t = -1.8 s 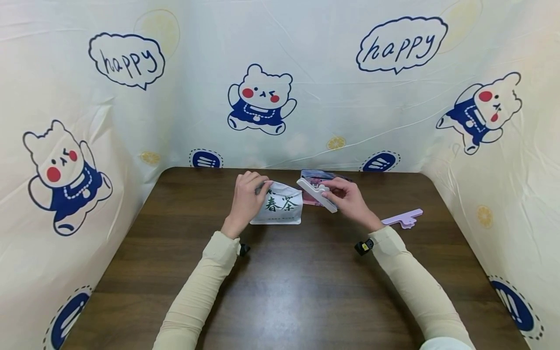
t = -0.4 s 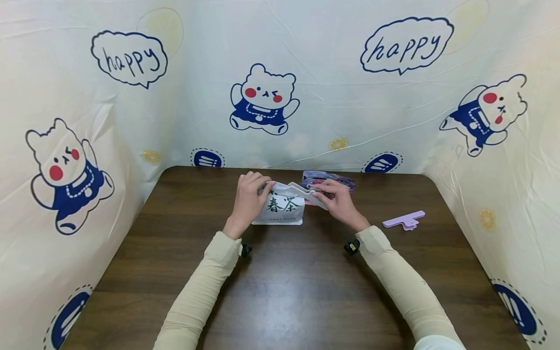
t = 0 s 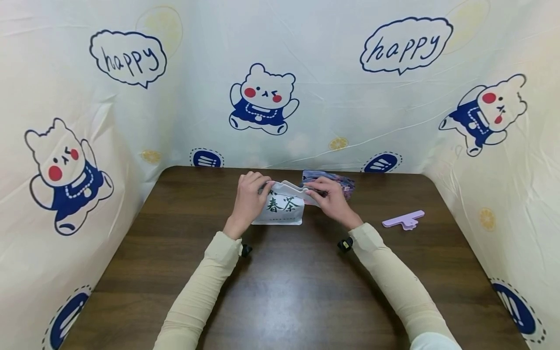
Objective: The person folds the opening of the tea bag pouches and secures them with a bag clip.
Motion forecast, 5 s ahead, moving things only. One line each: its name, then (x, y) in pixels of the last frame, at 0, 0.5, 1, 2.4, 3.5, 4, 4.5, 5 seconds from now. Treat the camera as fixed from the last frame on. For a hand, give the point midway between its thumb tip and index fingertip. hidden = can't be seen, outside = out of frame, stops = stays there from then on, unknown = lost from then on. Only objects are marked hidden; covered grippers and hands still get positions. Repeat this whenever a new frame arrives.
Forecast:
white bag clip: (295, 191) (290, 187) (288, 186) (283, 182) (281, 183) stops
left hand: (266, 182) (263, 182) (261, 179) stops
right hand: (298, 189) (287, 187) (286, 184) (280, 181) (276, 178) (276, 179) (273, 187) (270, 183)

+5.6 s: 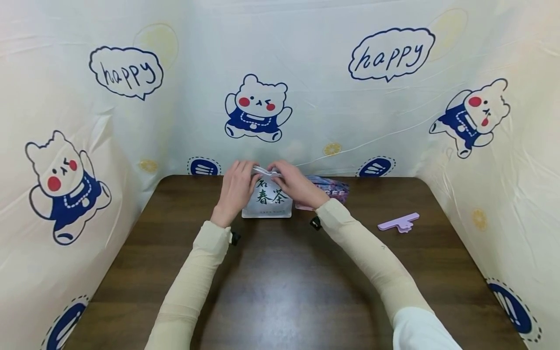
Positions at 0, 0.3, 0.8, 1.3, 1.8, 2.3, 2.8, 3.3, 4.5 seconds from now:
pink and blue patterned pouch: (322, 192) (322, 192) (322, 192) (322, 192) (323, 194) (327, 195) (328, 196) (331, 208) (314, 215)
left hand: (251, 170) (253, 167) (252, 167) (264, 163) (303, 176) (312, 181) (311, 184) (313, 193) (298, 200)
right hand: (261, 175) (261, 171) (261, 171) (274, 168) (311, 177) (324, 183) (326, 185) (330, 193) (318, 205)

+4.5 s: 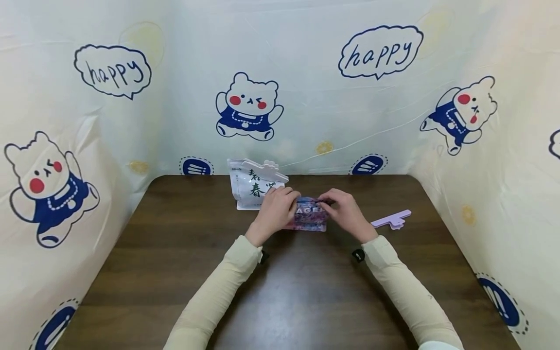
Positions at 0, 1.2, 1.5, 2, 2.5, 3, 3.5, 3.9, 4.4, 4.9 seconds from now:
left hand: (290, 199) (306, 202) (305, 202) (306, 202) (301, 202) (292, 202) stops

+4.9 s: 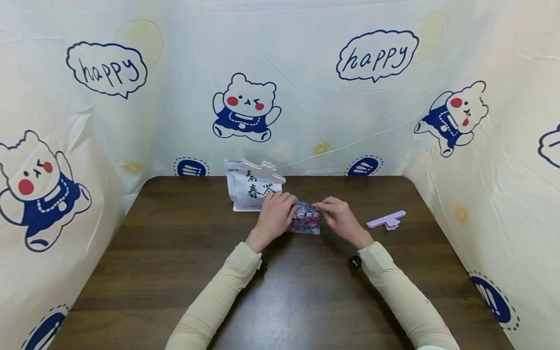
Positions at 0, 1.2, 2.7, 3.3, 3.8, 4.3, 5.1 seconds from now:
right hand: (309, 208) (305, 215) (302, 217) (296, 212) stops

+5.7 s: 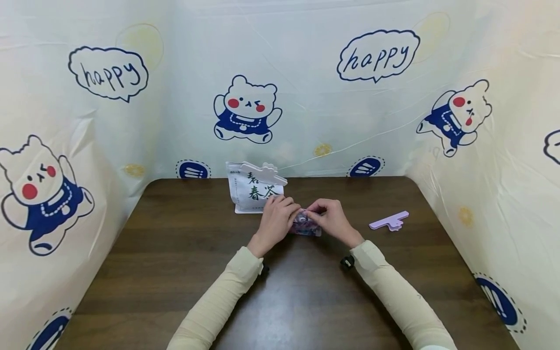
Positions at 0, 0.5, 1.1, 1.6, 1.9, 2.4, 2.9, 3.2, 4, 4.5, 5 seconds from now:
right hand: (297, 213) (299, 214) (299, 213) (300, 214) (301, 214) (302, 214) (306, 216) (305, 216) (311, 218) (302, 216) (299, 214)

